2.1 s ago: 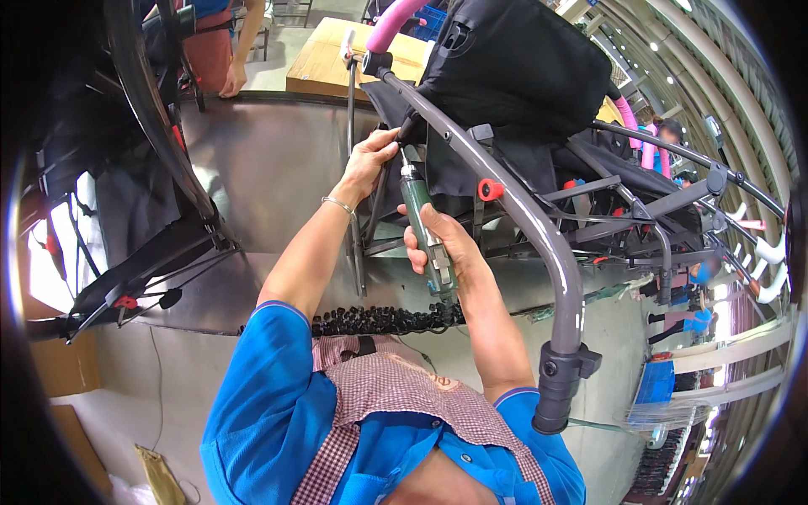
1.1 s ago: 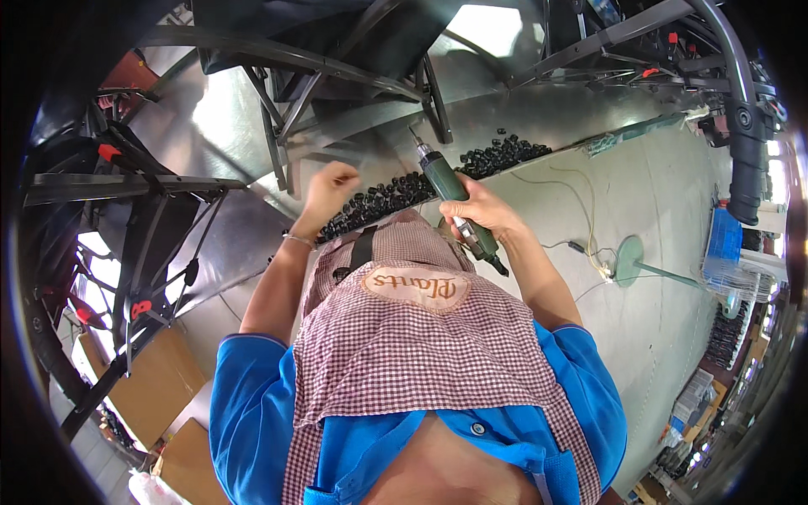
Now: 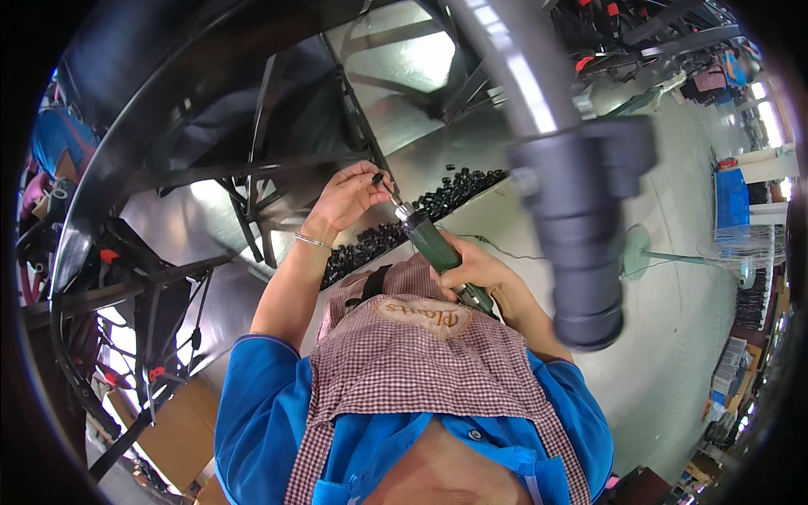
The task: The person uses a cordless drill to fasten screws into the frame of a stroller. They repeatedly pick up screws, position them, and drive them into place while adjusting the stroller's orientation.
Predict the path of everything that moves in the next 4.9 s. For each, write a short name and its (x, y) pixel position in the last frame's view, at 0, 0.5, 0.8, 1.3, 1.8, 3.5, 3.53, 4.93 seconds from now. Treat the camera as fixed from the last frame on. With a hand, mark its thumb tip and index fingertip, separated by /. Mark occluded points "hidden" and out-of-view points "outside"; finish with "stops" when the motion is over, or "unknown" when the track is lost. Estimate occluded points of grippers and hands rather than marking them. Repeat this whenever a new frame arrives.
green electric screwdriver: (437, 250) (461, 212) (485, 205) (500, 207) (479, 208) (478, 194) (480, 193) (388, 73)
screw with black plastic cap: (377, 179) (415, 131) (440, 129) (457, 135) (432, 139) (434, 127) (437, 126) (309, 10)
left hand: (370, 173)/(377, 171) (379, 87)/(387, 82) (280, 2)/outside (311, 9)/(318, 0) (306, 12)/(306, 14) (330, 16)/(321, 12) (334, 13)/(326, 11) (309, 16)/(308, 16)
right hand: (437, 287)/(418, 243) (452, 254)/(449, 193) (480, 247)/(473, 188) (497, 246)/(487, 205) (480, 242)/(468, 203) (474, 227)/(476, 195) (475, 227)/(477, 194) (379, 101)/(373, 68)

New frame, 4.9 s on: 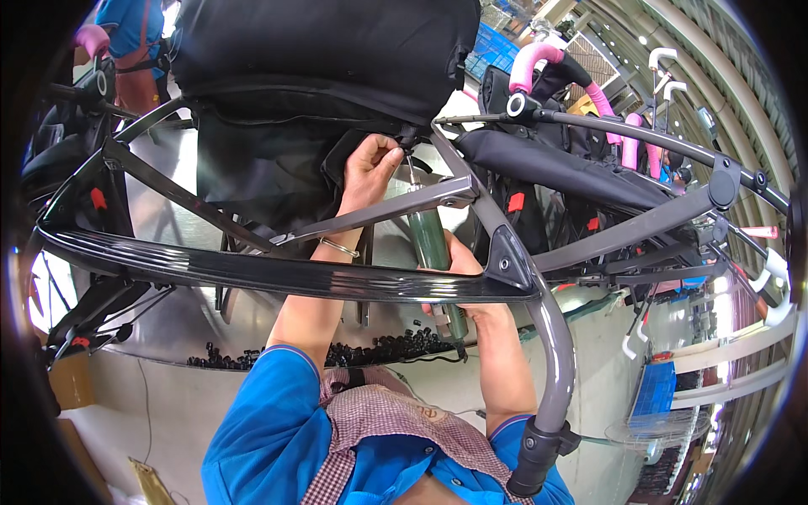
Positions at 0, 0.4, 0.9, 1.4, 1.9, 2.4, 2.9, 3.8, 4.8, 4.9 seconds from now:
green electric screwdriver: (432, 250) (424, 245) (446, 309) (444, 361) (419, 376) (422, 371) (419, 360) (441, 349) (430, 355) (433, 355)
screw with black plastic cap: hidden hidden hidden hidden (361, 309) (381, 304) (391, 278) (430, 273) (416, 284) (419, 285)
left hand: (400, 152)/(399, 150) (387, 143)/(385, 148) (371, 129)/(372, 124) (332, 341)/(332, 336) (354, 307)/(360, 303) (377, 299)/(381, 300) (387, 273)/(393, 276) (405, 210)/(395, 190) (363, 171)/(352, 160) (368, 170)/(359, 159)
right hand: (416, 272)/(420, 234) (410, 240)/(393, 231) (437, 319)/(426, 291) (436, 375)/(428, 346) (412, 409)/(412, 354) (416, 406)/(412, 353) (403, 391)/(417, 336) (430, 379)/(426, 335) (421, 382)/(417, 343) (424, 383)/(419, 344)

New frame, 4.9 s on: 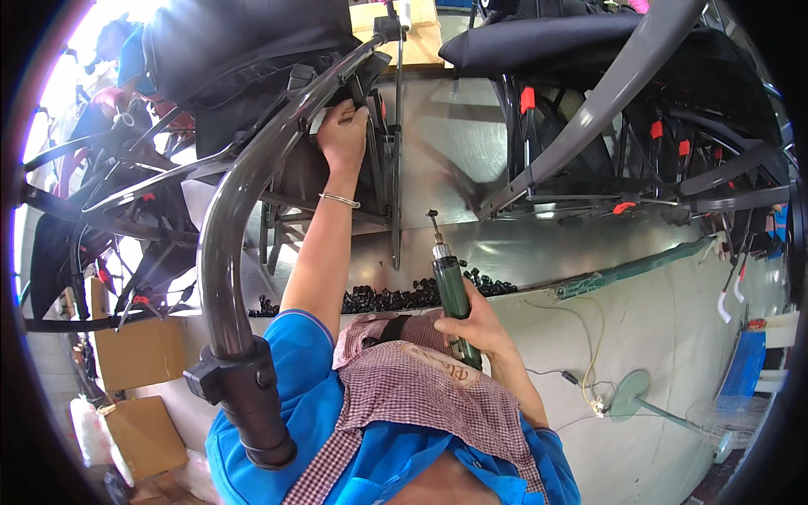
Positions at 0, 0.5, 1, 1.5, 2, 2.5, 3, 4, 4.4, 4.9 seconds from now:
green electric screwdriver: (453, 294) (471, 301) (456, 280) (433, 242) (397, 196) (389, 189) (370, 192) (442, 146) (501, 129) (494, 187)
black stroller with pink handle: (265, 133) (265, 133) (265, 133) (265, 133) (265, 133) (265, 133) (265, 133) (212, 129) (225, 162) (204, 184)
screw with black plastic cap: (432, 213) (451, 220) (431, 191) (401, 153) hidden hidden hidden hidden hidden hidden
left hand: (363, 109)/(353, 101) (370, 111)/(364, 110) (378, 105)/(375, 101) (363, 119)/(360, 114) (354, 116)/(351, 112) (356, 115)/(352, 104) (365, 124)/(361, 115) (70, 287)/(82, 249) (111, 291)/(102, 259) (205, 365)/(202, 351)
right hand: (434, 326)/(443, 283) (451, 329)/(462, 286) (437, 311)/(446, 269) (411, 274)/(420, 225) (369, 220)/(384, 186) (361, 182)/(376, 185) (354, 162)/(362, 183) (532, 200)/(389, 93) (583, 163)/(427, 81) (476, 242)/(470, 150)

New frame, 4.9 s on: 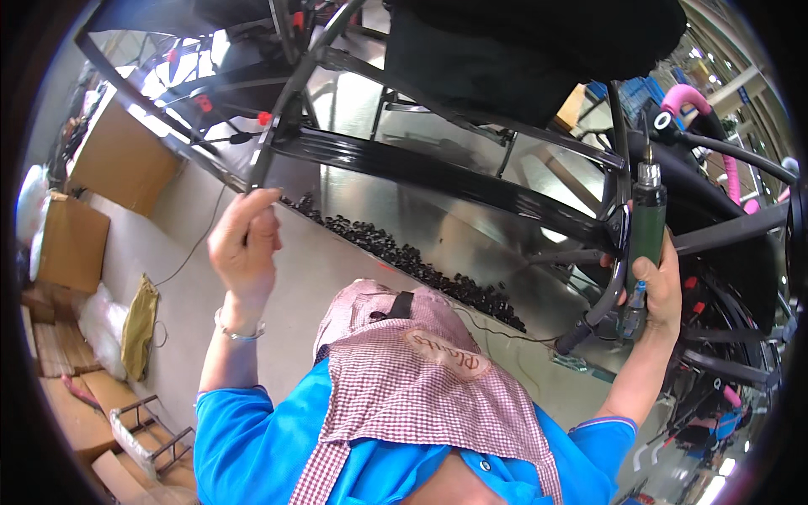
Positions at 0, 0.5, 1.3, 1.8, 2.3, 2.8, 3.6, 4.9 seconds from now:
green electric screwdriver: (646, 237) (509, 171) (486, 264) (448, 287) (437, 278) (441, 280) (420, 277) (531, 377)
black stroller with pink handle: (480, 63) (398, 84) (411, 116) stops
black stroller with pink handle: (707, 240) (707, 240) (707, 240) (707, 240) (707, 240) (707, 240) (707, 240) (688, 263)
screw with black plastic cap: hidden hidden hidden (439, 217) (423, 214) (445, 205) (407, 203) (582, 328)
left hand: (264, 209)/(273, 192) (290, 153)/(298, 140) (439, 251)/(440, 243) (435, 214)/(439, 221) (427, 212)/(424, 218) (413, 205)/(417, 204) (400, 199)/(406, 202) (652, 248)/(640, 245)
right hand: (637, 259)/(630, 208) (487, 183)/(514, 156) (474, 255)/(487, 246) (420, 302)/(454, 267) (409, 302)/(445, 260) (412, 296)/(452, 262) (392, 301)/(425, 262) (512, 387)/(530, 360)

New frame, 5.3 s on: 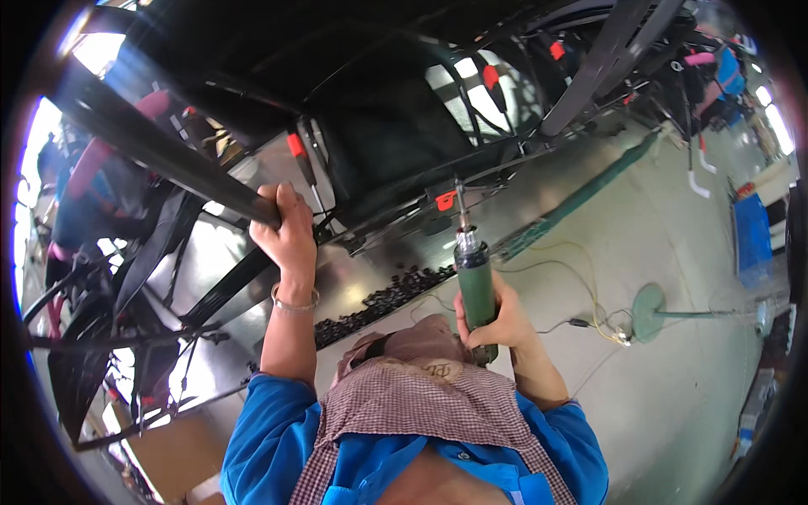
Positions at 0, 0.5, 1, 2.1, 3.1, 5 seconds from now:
green electric screwdriver: (476, 293) (421, 291) (384, 261) (314, 205) (320, 202) (375, 250)
black stroller with pink handle: (379, 107) (363, 102) stops
screw with black plastic cap: (457, 181) (374, 175) (329, 150) (268, 124) hidden hidden
left hand: (287, 183)/(291, 205) (272, 120)/(265, 116) (283, 119)/(284, 119) (300, 113)/(294, 104) (290, 115)/(290, 104) (304, 228)/(309, 231)
right hand: (461, 345)/(460, 279) (413, 342)/(401, 277) (369, 304)/(371, 254) (276, 207)/(307, 196) (281, 216)/(311, 186) (359, 284)/(352, 223)

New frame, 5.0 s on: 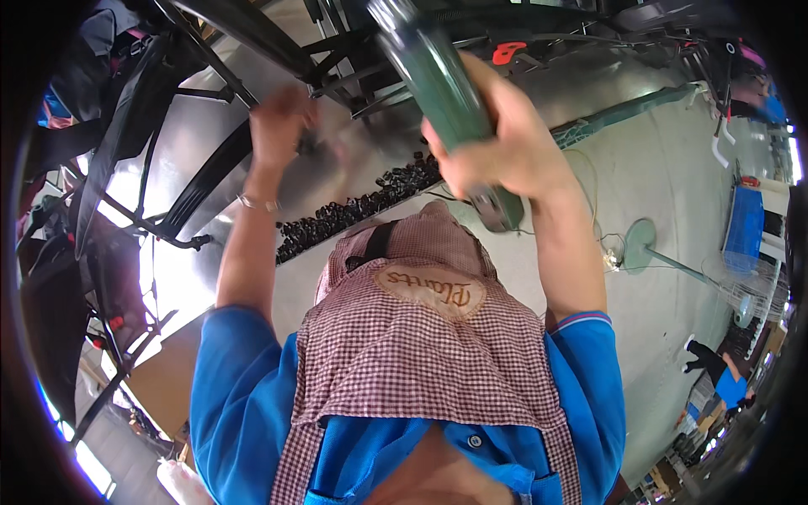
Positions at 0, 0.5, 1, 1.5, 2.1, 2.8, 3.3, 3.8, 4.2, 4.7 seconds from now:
green electric screwdriver: (448, 107) (471, 214) (459, 216) (530, 202) (585, 176) (622, 45) (618, 21) (612, 12) (607, 11) (604, 9)
screw with black plastic cap: hidden (382, 155) (366, 144) (456, 69) (563, 48) outside outside hidden hidden hidden
left hand: (307, 91)/(314, 95) (378, 153)/(382, 157) (357, 139)/(363, 142) (448, 12)/(466, 3) outside outside outside stops
right hand: (427, 155)/(405, 69) (464, 269)/(455, 180) (475, 277)/(437, 205) (517, 275)/(511, 154) (570, 238)/(574, 132) (620, 53)/(597, 15) (614, 3)/(594, 13) outside/(587, 4) outside outside

